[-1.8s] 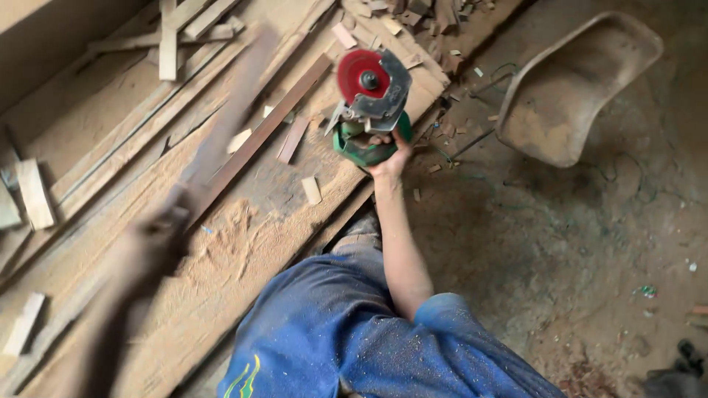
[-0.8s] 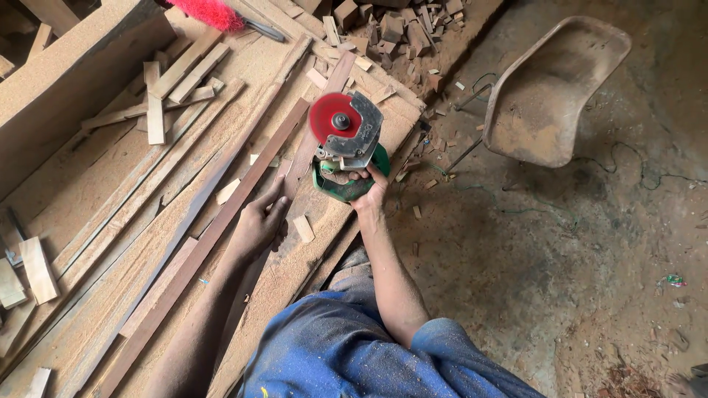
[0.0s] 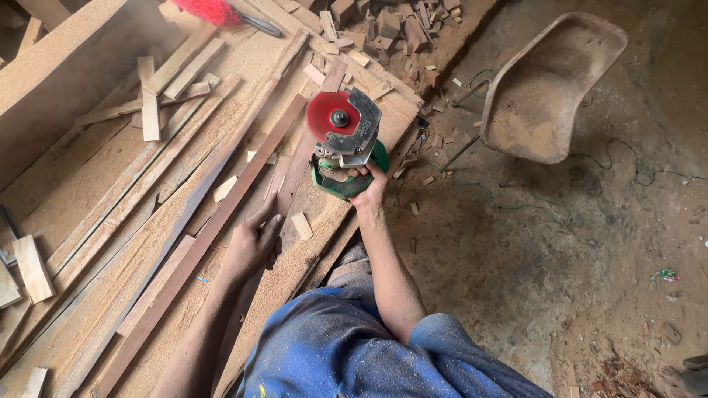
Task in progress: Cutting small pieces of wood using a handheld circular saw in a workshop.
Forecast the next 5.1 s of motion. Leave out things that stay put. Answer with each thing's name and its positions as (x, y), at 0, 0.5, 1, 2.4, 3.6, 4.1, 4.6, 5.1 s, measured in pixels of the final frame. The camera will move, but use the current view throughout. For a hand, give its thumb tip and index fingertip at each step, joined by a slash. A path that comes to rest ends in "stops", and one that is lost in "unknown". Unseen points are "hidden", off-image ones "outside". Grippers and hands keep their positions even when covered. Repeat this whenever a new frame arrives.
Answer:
green handheld circular saw with red blade: (346, 140) (346, 140) (347, 141) (296, 182) (343, 120) (352, 131) (339, 134) (336, 135)
long reddish-brown wood strip: (277, 210) (273, 225) (269, 234) (172, 260) hidden hidden (174, 237) (255, 209)
left hand: (281, 218)/(276, 193) (276, 235)/(270, 207) (271, 251)/(265, 223) (175, 255)/(184, 240) unknown
right hand: (368, 161)/(370, 163) (368, 158)/(369, 161) (368, 160)/(369, 161) (312, 178)/(306, 147) (375, 138)/(368, 135) (379, 146)/(366, 136) (365, 148)/(359, 149) (360, 153)/(357, 152)

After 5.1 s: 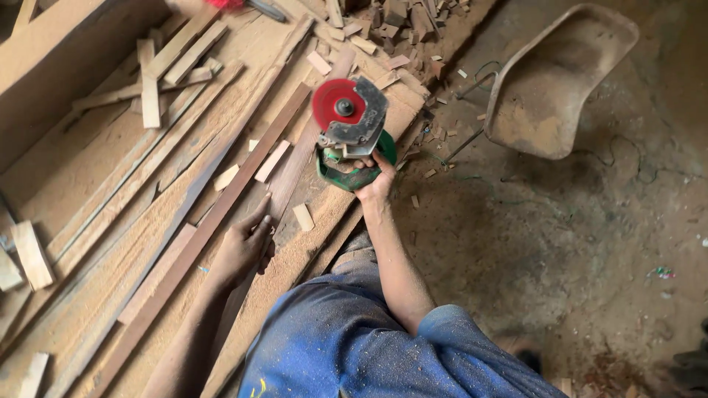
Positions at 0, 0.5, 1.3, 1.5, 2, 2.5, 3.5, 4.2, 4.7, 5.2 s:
green handheld circular saw with red blade: (353, 132) (351, 132) (348, 136) (352, 136) (351, 136) (351, 136) (303, 163) (278, 171) (272, 161) (336, 111)
long reddish-brown wood strip: (273, 210) (279, 194) (278, 197) (279, 202) (271, 220) (265, 232) (152, 262) (161, 268) (164, 301) (99, 348)
left hand: (270, 219)/(272, 198) (277, 212)/(273, 186) (276, 220)/(269, 195) (276, 226)/(271, 199) (267, 247)/(261, 219) (260, 264)/(253, 236) (147, 276)/(162, 263) (149, 272)/(170, 268) (168, 294)/(186, 274) unknown
right hand: (377, 151)/(374, 150) (372, 154)/(375, 154) (371, 158)/(373, 157) (373, 157)/(375, 158) (373, 156)/(374, 159) (373, 155)/(374, 159) (329, 159)/(324, 130) (295, 169)/(292, 142) (293, 158)/(291, 131) (366, 123)/(354, 108)

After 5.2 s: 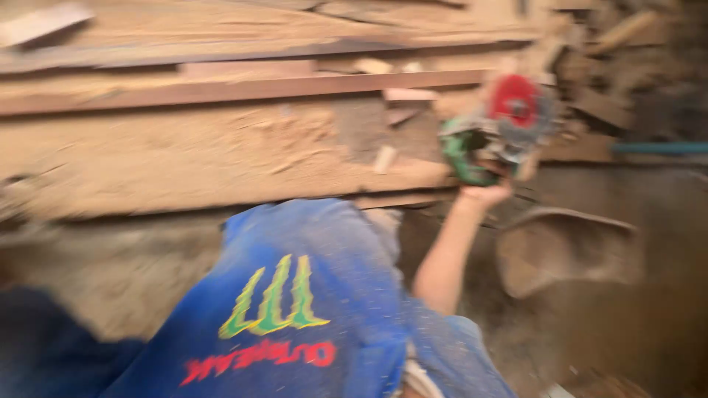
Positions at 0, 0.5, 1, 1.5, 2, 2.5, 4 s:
green handheld circular saw with red blade: (500, 129) (504, 146) (487, 151) (479, 148) (482, 149) stops
long reddish-brown wood strip: (156, 67) (30, 23) (371, 151) (420, 147) (418, 147) (404, 153) (307, 118)
right hand: (508, 163)/(511, 143) (512, 186)/(505, 174) (491, 181)/(486, 177) (479, 179)/(476, 176) (480, 181)/(473, 182) (480, 182)/(475, 182) (497, 181)/(496, 176)

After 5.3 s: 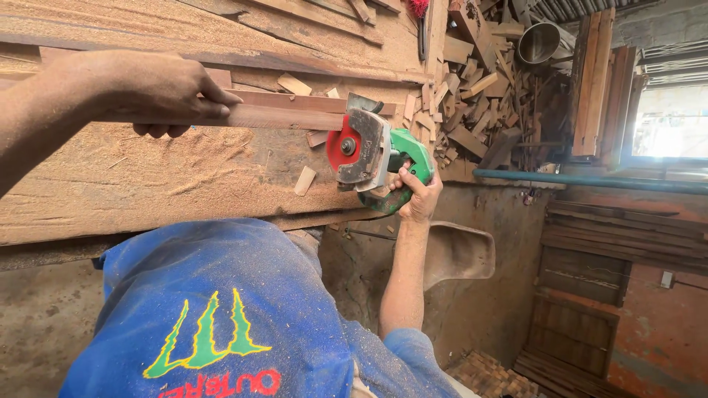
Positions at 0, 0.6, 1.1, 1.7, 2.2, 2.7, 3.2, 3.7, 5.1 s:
green handheld circular saw with red blade: (376, 155) (408, 156) (395, 177) (390, 167) (390, 172) (387, 172) (385, 170) (384, 169) (370, 152)
long reddish-brown wood strip: (221, 115) (246, 129) (262, 139) (349, 163) (355, 165) (347, 170) (333, 173) (321, 173) (212, 89)
left hand: (219, 113)/(225, 112) (159, 74)/(169, 60) (240, 148)/(243, 134) (347, 168)/(349, 151) (349, 172)/(353, 155) (336, 180)/(339, 159) (318, 187)/(325, 166) (302, 191)/(308, 168) (205, 88)/(209, 79)
right hand: (402, 171)/(416, 152) (423, 188)/(419, 180) (400, 205)/(401, 198) (395, 196)/(393, 192) (392, 197)/(390, 194) (389, 198)/(387, 198) (386, 197)/(384, 196) (385, 195)/(383, 194) (394, 170)/(407, 144)

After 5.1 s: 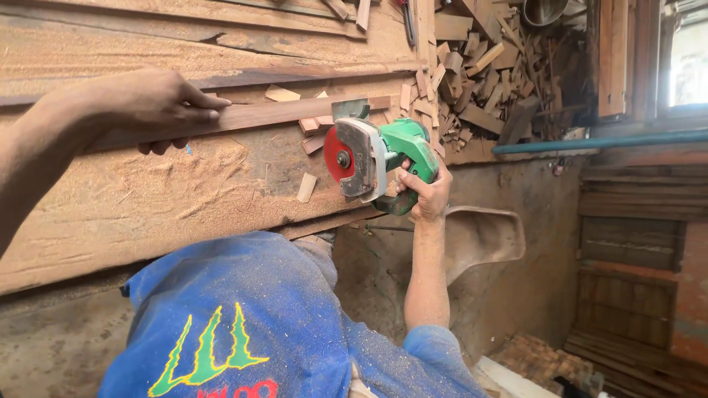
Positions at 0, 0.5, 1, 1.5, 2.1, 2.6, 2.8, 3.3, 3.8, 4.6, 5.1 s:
green handheld circular saw with red blade: (377, 158) (376, 156) (409, 151) (398, 173) (387, 171) (386, 169) (385, 170) (385, 172) (384, 170) (385, 166) (373, 158)
long reddish-brown wood strip: (227, 118) (217, 141) (54, 97) (257, 165) (345, 170) (346, 168) (342, 171) (321, 178) (306, 181) (232, 132) (242, 100)
left hand: (221, 119)/(223, 109) (232, 150)/(233, 150) (64, 33)/(90, 60) (227, 183)/(231, 175) (345, 172)/(348, 156) (343, 175)/(346, 157) (338, 178)/(340, 160) (310, 192)/(315, 170) (289, 201)/(294, 175) (180, 148)/(180, 152) (218, 98)/(216, 91)
right hand: (402, 173)/(412, 146) (402, 168)/(415, 142) (429, 181)/(425, 177) (401, 202)/(400, 198) (390, 197)/(387, 197) (386, 197)/(383, 200) (384, 198)/(382, 202) (386, 199)/(383, 200) (384, 196)/(381, 199) (395, 196)/(395, 194) (395, 180)/(409, 148)

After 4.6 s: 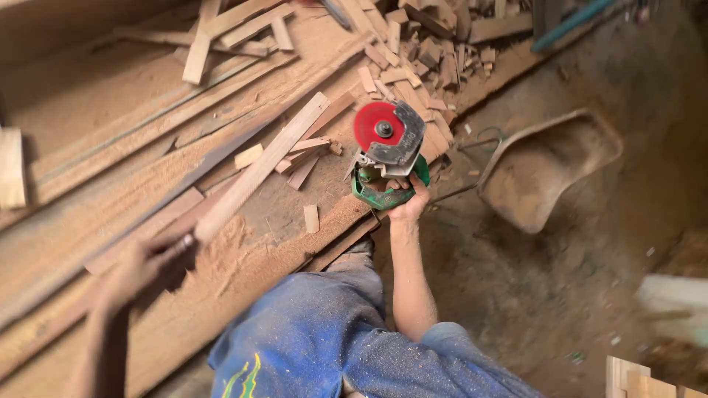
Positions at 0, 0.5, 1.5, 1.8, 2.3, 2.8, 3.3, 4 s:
green handheld circular saw with red blade: (388, 151) (344, 165) (365, 113) (396, 132) (386, 143) (375, 151) stops
long reddish-brown wood strip: (227, 208) (205, 188) (164, 189) (193, 185) (270, 202) (329, 163) (343, 147) (326, 167)
left hand: (191, 245)/(199, 244) (182, 201)/(187, 191) (166, 217)/(171, 198) (204, 233)/(185, 203) (247, 245)/(253, 228) (308, 197)/(310, 173) (319, 186)/(321, 160) (300, 215)/(301, 187)
right hand: (413, 175)/(414, 172) (372, 175)/(373, 135) (404, 122)/(401, 116) (425, 155)/(418, 152) (411, 167)/(406, 162) (402, 171)/(394, 172) (394, 175)/(392, 175) (392, 174)/(392, 174)

